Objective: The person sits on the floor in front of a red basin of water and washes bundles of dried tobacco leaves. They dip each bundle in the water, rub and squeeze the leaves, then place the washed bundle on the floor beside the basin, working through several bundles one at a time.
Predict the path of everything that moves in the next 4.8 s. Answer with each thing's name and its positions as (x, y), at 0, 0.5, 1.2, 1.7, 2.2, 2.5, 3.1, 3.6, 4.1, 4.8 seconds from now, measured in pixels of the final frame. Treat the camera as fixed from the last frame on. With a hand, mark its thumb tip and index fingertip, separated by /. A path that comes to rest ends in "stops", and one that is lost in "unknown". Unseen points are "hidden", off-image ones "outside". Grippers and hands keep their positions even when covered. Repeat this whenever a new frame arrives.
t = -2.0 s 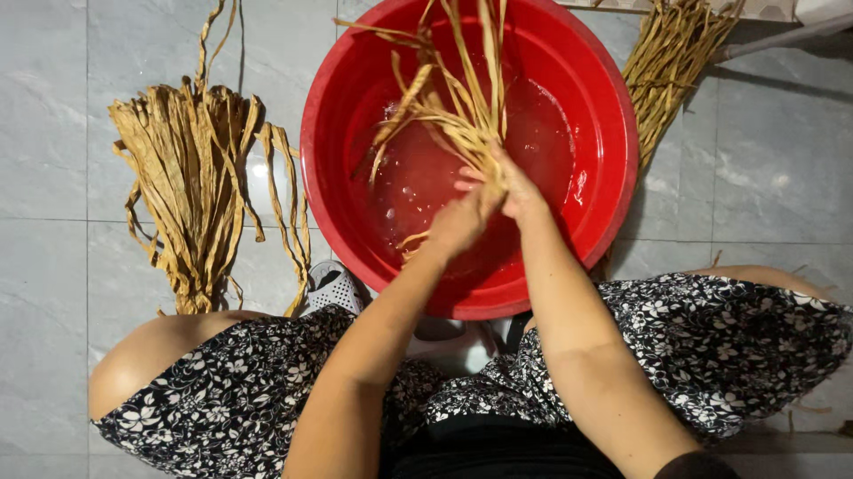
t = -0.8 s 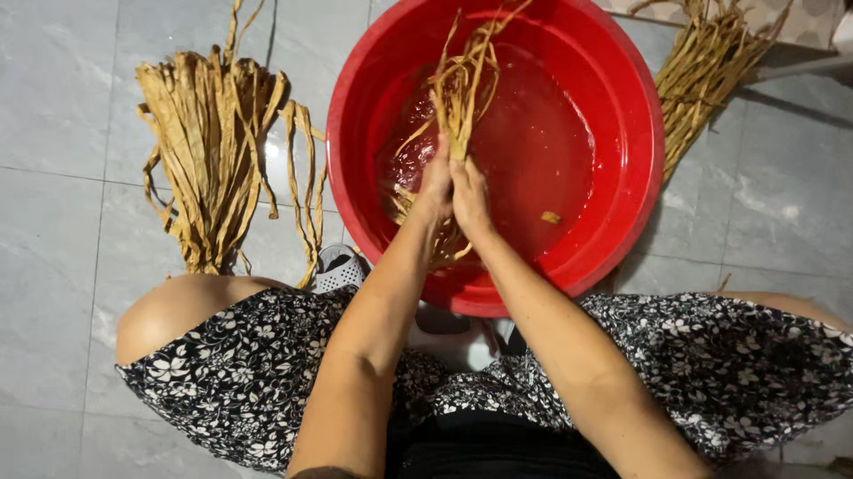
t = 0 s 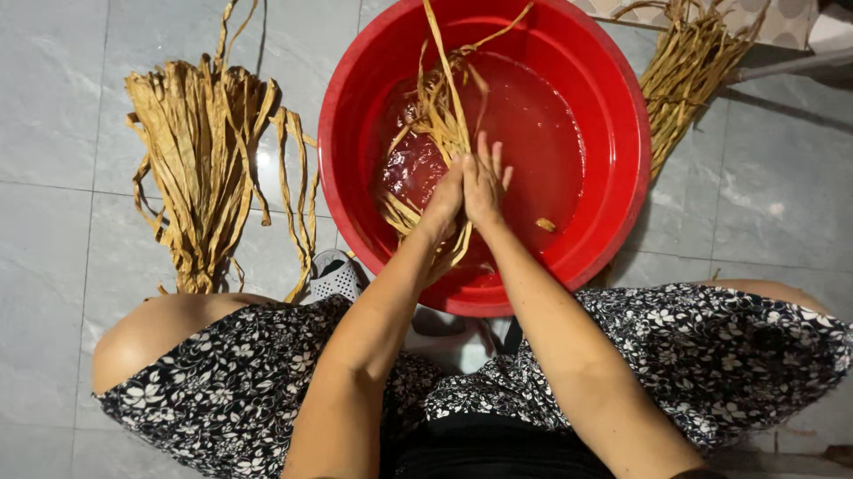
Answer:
bundle of wet tobacco leaves: (446, 140) (491, 176) (445, 164) (445, 165) (458, 188) (423, 173) (440, 195) (511, 131) (504, 137) (466, 133)
left hand: (454, 151)/(476, 163) (518, 243)/(506, 237) (456, 159)/(485, 172) (461, 162)/(483, 181) (504, 197)/(503, 194) (430, 142)/(463, 154) (485, 182)/(495, 204) outside/(504, 9) (458, 229)/(437, 189) (429, 158)/(458, 190)
right hand: (464, 153)/(462, 144) (485, 172)/(483, 179) (459, 148)/(467, 140) (463, 149)/(469, 144) (499, 141)/(493, 153) (448, 158)/(435, 169) (480, 156)/(467, 161) (565, 146)/(539, 148) (486, 179)/(482, 185) (450, 178)/(455, 169)

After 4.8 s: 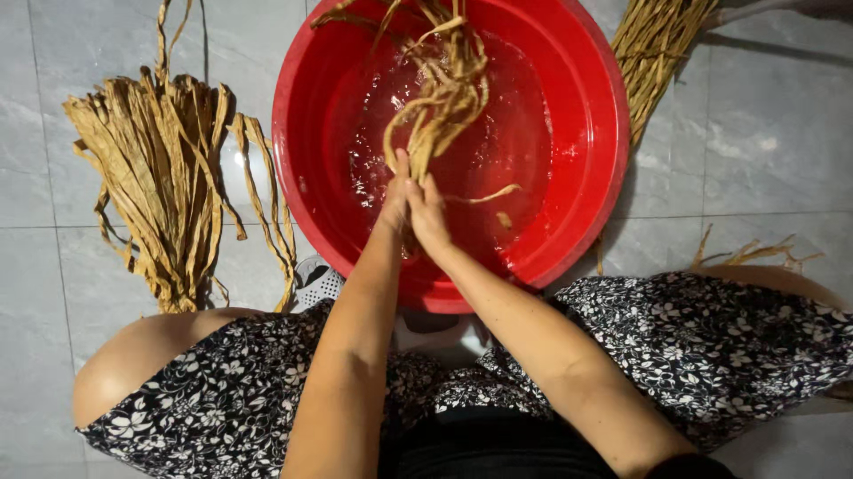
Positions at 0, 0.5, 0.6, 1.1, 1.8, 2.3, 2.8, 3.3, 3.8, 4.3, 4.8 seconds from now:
bundle of wet tobacco leaves: (440, 113) (425, 107) (422, 101) (425, 105) (439, 125) (446, 116) (438, 120) (435, 121) (450, 138) (397, 100) (392, 112)
left hand: (405, 144)/(440, 173) (413, 143)/(437, 165) (401, 143)/(431, 167) (398, 140)/(422, 140) (431, 162)/(453, 184) (443, 146)/(470, 155) (440, 144)/(462, 154) (446, 153)/(460, 165) (471, 230)/(466, 210) (393, 140)/(423, 142) (413, 150)/(424, 146)
right hand: (428, 163)/(433, 153) (427, 160)/(428, 138) (419, 162)/(425, 139) (411, 167)/(412, 158) (435, 158)/(422, 170) (455, 136)/(441, 143) (437, 144)/(430, 160) (437, 148)/(442, 161) (503, 132)/(495, 152) (410, 154)/(419, 125) (422, 145)/(425, 139)

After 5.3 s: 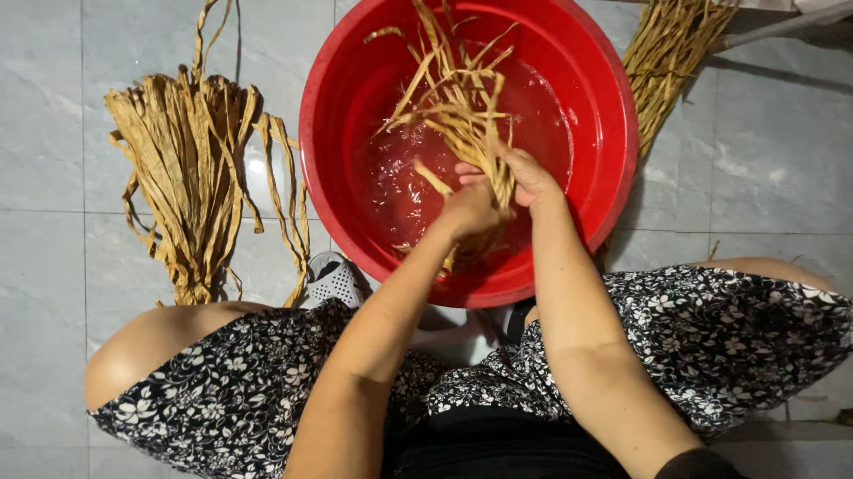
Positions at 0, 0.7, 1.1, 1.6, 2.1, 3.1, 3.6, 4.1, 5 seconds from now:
bundle of wet tobacco leaves: (473, 133) (405, 160) (405, 160) (405, 160) (400, 165) (369, 203) (323, 239) (331, 209) (299, 267)
left hand: (511, 213)/(491, 190) (425, 117)/(372, 94) (371, 123)/(364, 108) (349, 151)/(355, 133) (377, 155)/(380, 142) (367, 164)/(381, 184) (289, 103)/(301, 109) (386, 157)/(397, 161) (389, 190)/(403, 209)
right hand: (495, 135)/(467, 145) (533, 48)/(529, 47) (475, 162)/(471, 162) (421, 178)/(431, 173) (462, 158)/(465, 160) (541, 117)/(525, 125) (435, 186)/(429, 184) (441, 167)/(441, 172) (471, 126)/(466, 131)

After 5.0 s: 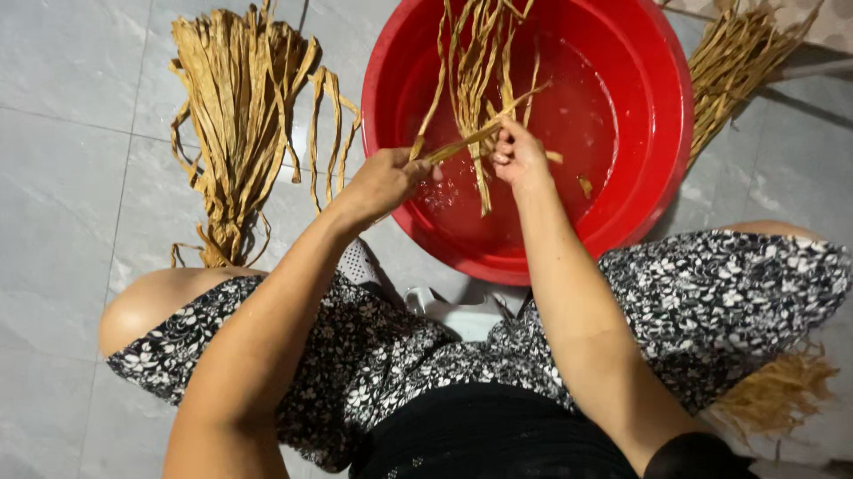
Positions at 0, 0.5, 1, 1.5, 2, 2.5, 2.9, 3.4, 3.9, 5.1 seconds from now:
bundle of wet tobacco leaves: (467, 120) (316, 48) (438, 115) (437, 130) (440, 136) (357, 96) (247, 32) (389, 101) (392, 111) (257, 43)
left hand: (431, 162)/(440, 183) (320, 69)/(344, 63) (413, 135)/(425, 137) (417, 156)/(417, 157) (444, 182)/(440, 189) (347, 117)/(356, 153) (258, 31)/(292, 37) (411, 126)/(411, 126) (403, 148)/(402, 144) (306, 54)/(319, 72)
right hand: (513, 118)/(508, 122) (492, 153)/(489, 161) (460, 143)/(458, 146) (437, 147)/(431, 151) (439, 142)/(426, 158) (569, 121)/(559, 121) (484, 140)/(477, 140) (435, 154)/(425, 155) (431, 147)/(421, 161) (459, 136)/(458, 136)

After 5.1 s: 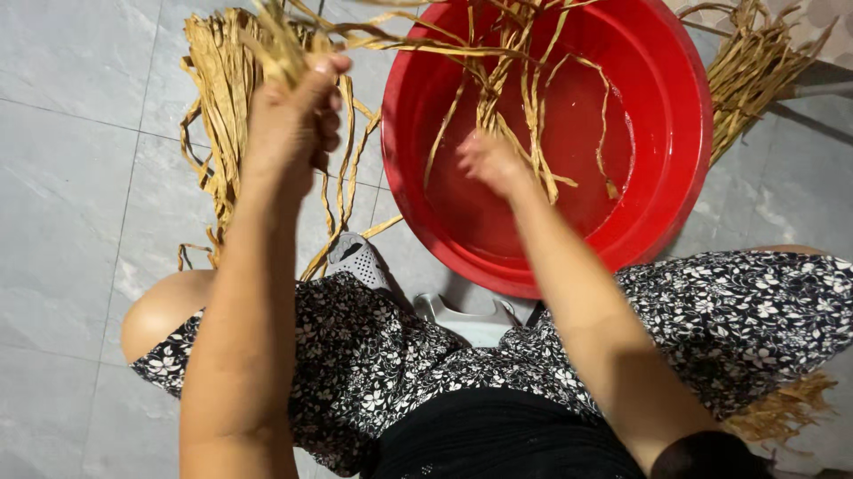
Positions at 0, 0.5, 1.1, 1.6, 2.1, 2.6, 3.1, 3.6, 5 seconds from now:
bundle of wet tobacco leaves: (291, 56) (381, 104) (407, 129) (411, 131) (307, 71) (425, 130) (438, 152) (334, 83) (441, 147)
left hand: (327, 60)/(339, 78) (407, 130)/(416, 132) (423, 160)/(425, 170) (423, 168)/(425, 189) (345, 72)/(342, 86) (440, 154)/(443, 161) (453, 188)/(450, 194) (358, 94)/(366, 93) (450, 186)/(447, 200)
right hand: (469, 141)/(468, 142) (466, 188)/(462, 189) (439, 157)/(429, 173) (533, 131)/(524, 135) (524, 174)/(529, 176) (460, 155)/(454, 158) (533, 133)/(527, 140) (507, 190)/(512, 193) (460, 151)/(447, 163)

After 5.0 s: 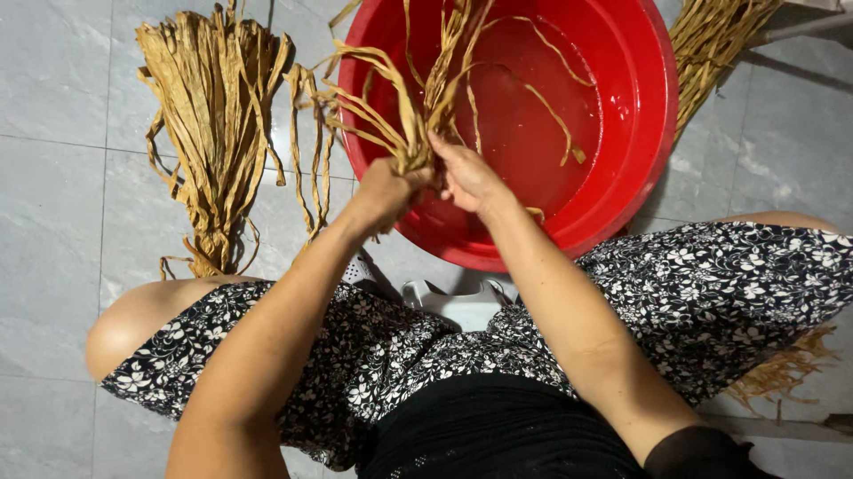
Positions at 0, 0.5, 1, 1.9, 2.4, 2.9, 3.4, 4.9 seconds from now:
bundle of wet tobacco leaves: (413, 133) (379, 122) (246, 55) (414, 123) (244, 54) (319, 84) (414, 124) (359, 102)
left hand: (426, 172)/(425, 185) (394, 144)/(403, 159) (283, 62)/(281, 82) (436, 150)/(436, 162) (278, 62)/(286, 71) (357, 94)/(354, 107) (431, 154)/(426, 168) (392, 118)/(393, 125)
right hand: (435, 135)/(424, 149) (557, 76)/(542, 80) (484, 162)/(483, 163) (448, 118)/(446, 129) (551, 114)/(530, 122) (491, 134)/(490, 140) (457, 117)/(451, 127) (451, 123)/(444, 138)

